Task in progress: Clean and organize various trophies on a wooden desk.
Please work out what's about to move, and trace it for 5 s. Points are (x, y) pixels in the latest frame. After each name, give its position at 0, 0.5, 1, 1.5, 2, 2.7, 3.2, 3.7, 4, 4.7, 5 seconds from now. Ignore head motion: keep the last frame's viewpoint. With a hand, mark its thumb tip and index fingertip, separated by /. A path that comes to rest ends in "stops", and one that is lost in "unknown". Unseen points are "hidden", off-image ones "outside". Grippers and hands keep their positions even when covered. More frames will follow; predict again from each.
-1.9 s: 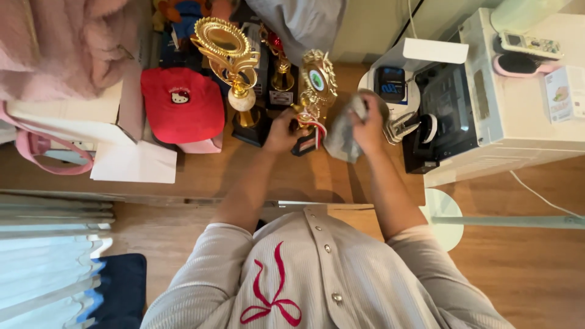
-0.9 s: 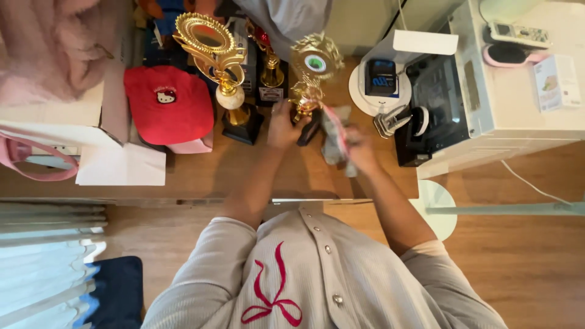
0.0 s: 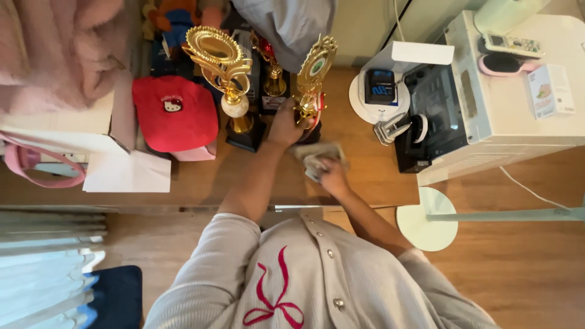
gold trophy with red-white ribbon: (310, 97) (311, 97) (309, 97) (324, 108) (323, 111) (332, 114) (329, 110) (320, 96) (337, 87) (339, 83) (342, 84)
gray cleaning cloth: (319, 158) (320, 146) (322, 142) (331, 155) (341, 165) (337, 164) (331, 160) (356, 157) (332, 171) (331, 163) (355, 152)
left hand: (311, 120)/(298, 100) (314, 123)/(306, 107) (314, 121)/(305, 105) (322, 130)/(319, 112) (313, 143)/(316, 113) (322, 148)/(315, 117) (326, 143)/(301, 112) (323, 143)/(321, 116) (338, 135)/(328, 109) (343, 123)/(321, 107) (347, 125)/(322, 110)
right hand: (315, 170)/(313, 165) (315, 129)/(318, 126) (323, 142)/(322, 134) (332, 136)/(329, 127) (344, 142)/(343, 136) (343, 141)/(335, 131) (335, 145)/(331, 127) (369, 139)/(374, 148) (355, 132)/(346, 131) (351, 141)/(345, 139) (360, 136)/(359, 133)

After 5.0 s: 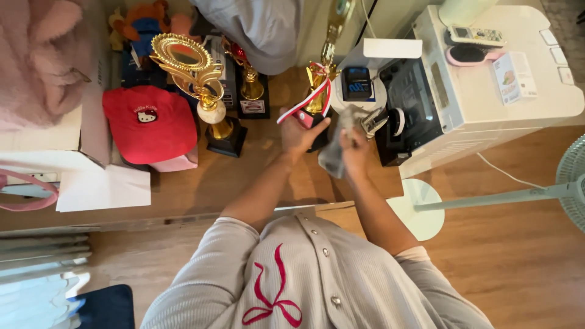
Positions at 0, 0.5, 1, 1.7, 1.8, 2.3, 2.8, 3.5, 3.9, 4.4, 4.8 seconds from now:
gold trophy with red-white ribbon: (321, 80) (332, 76) (321, 76) (320, 78) (309, 79) (310, 85) (321, 87) (375, 92) (416, 116) (416, 130) (416, 130)
gray cleaning cloth: (339, 146) (324, 155) (325, 154) (327, 158) (331, 156) (321, 162) (333, 164) (325, 174) (332, 170) (315, 150) (306, 156)
left hand: (329, 120)/(304, 108) (331, 131)/(317, 106) (330, 124)/(299, 105) (323, 126)/(289, 99) (324, 123)/(296, 106) (333, 118)/(304, 110) (325, 128)/(312, 105) (339, 135)/(330, 85) (332, 181)/(338, 167) (310, 135)/(305, 127) (298, 131)/(295, 121)
right hand: (342, 130)/(342, 128) (346, 118)/(336, 119) (343, 125)/(333, 123) (341, 132)/(341, 132) (354, 128)/(354, 130) (341, 127)/(345, 123) (361, 136)/(362, 134) (342, 132)/(352, 111) (367, 147)/(389, 137) (352, 162)/(376, 157) (314, 140)/(319, 122)

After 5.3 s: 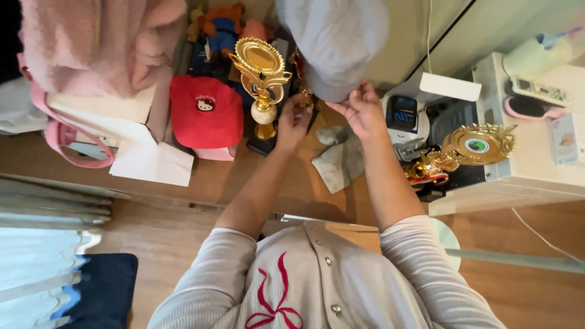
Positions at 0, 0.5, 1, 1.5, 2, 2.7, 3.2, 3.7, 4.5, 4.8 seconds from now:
gray cap stacked on navy cap: (334, 41) (339, 13) (337, 14) outside (451, 63) (367, 120) (347, 125) (339, 132) (322, 168) (306, 193)
left hand: (309, 109)/(302, 95) (317, 94)/(307, 74) (311, 30)/(313, 14) outside (410, 51)/(410, 44) (296, 125)/(314, 112) (294, 122)/(299, 117) (305, 130)/(304, 121) (313, 159)/(306, 134) (299, 153)/(300, 155)
right hand: (351, 90)/(353, 75) (387, 22)/(384, 15) (395, 40)/(386, 36) (337, 46)/outside (407, 98)/(440, 77) (375, 116)/(376, 101) (366, 135)/(372, 111) (352, 145)/(370, 105) (332, 183)/(328, 130) (316, 187)/(314, 148)

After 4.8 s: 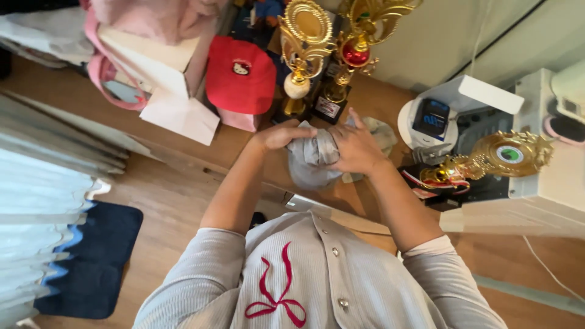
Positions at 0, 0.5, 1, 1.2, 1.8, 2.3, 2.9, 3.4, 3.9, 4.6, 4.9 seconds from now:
gray cap stacked on navy cap: (314, 155) (282, 147) (274, 152) (283, 144) (288, 156) (283, 156) (260, 175) (252, 198) (211, 202) (170, 202) (167, 198)
wooden drawer: hidden hidden hidden hidden (193, 185) (193, 185) (193, 185) (193, 185) (193, 185) (193, 185) (213, 167)
left hand: (311, 135)/(311, 139) (270, 171)/(267, 138) (255, 164)/(256, 144) (253, 154)/(259, 141) (244, 129)/(237, 116) (231, 107)/(232, 103) (241, 209)/(241, 194) (219, 245)/(224, 225) (181, 225)/(185, 188) (167, 211)/(166, 199) (163, 208)/(161, 196)
right hand: (321, 170)/(327, 132) (292, 157)/(306, 115) (319, 163)/(301, 139) (334, 170)/(328, 158) (299, 158)/(307, 139) (304, 164)/(308, 134) (279, 194)/(282, 166) (271, 218)/(270, 188) (244, 205)/(240, 186) (229, 178)/(235, 156) (243, 178)/(248, 147)

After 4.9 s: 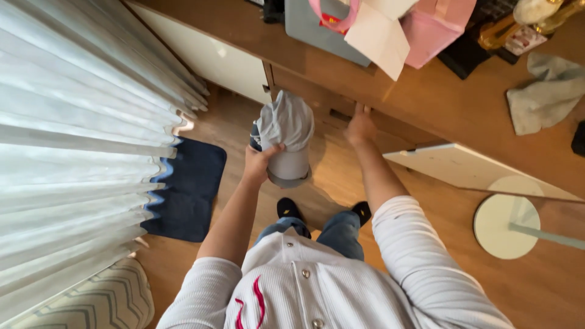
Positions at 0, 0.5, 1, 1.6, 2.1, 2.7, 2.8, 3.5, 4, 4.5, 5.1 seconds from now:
gray cap stacked on navy cap: (285, 137) (286, 130) (336, 165) (360, 172) (366, 164) (365, 149) (365, 149) hidden hidden hidden hidden
wooden drawer: (338, 111) (345, 131) (318, 167) (318, 167) (318, 167) (331, 149) (331, 150) (353, 133) (349, 127) (326, 127) (326, 127)
left hand: (282, 146)/(276, 134) (277, 140)/(275, 125) (314, 161)/(322, 143) (350, 155)/(328, 145) (358, 153)/(336, 130) (346, 177)/(355, 127) (343, 174)/(359, 116) (356, 144)/(359, 123) (362, 143)/(370, 117) (375, 148)/(382, 124) (440, 122)/(453, 89)
right hand: (350, 129)/(363, 96) (342, 150)/(345, 129) (363, 176)/(390, 140) (380, 161)/(396, 154) (352, 183)/(367, 158) (348, 186)/(377, 137) (355, 186)/(379, 126) (372, 151)/(385, 128) (370, 150)/(384, 129) (385, 145)/(394, 136) (458, 93)/(498, 71)

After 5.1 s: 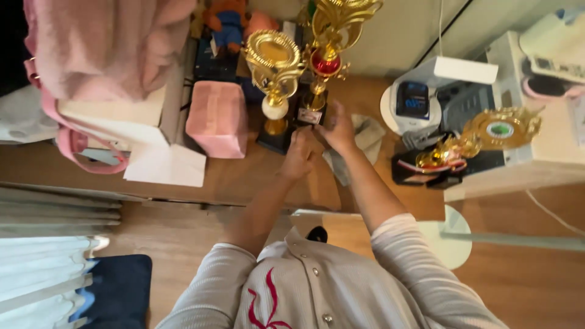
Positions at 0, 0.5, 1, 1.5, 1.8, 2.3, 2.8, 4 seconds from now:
gray cleaning cloth: (364, 142) (364, 142) (364, 142) (364, 142) (401, 85) (409, 48) (381, 84) (391, 82)
tall gold trophy with red ball: (325, 62) (351, 43) (415, 22) (427, 17) (428, 11) (402, 34) (393, 35) (400, 39)
left hand: (314, 153)/(306, 127) (333, 108)/(316, 75) (376, 94)/(366, 67) (378, 88)/(371, 69) (392, 58)/(392, 35) (392, 64)/(395, 48) (384, 64)/(382, 55) (393, 70)/(386, 48)
right hand: (315, 126)/(333, 99) (332, 92)/(343, 69) (384, 68)/(403, 48) (388, 87)/(400, 72) (393, 89)/(398, 87) (407, 56)/(412, 52) (375, 99)/(376, 90) (387, 79)/(389, 76)

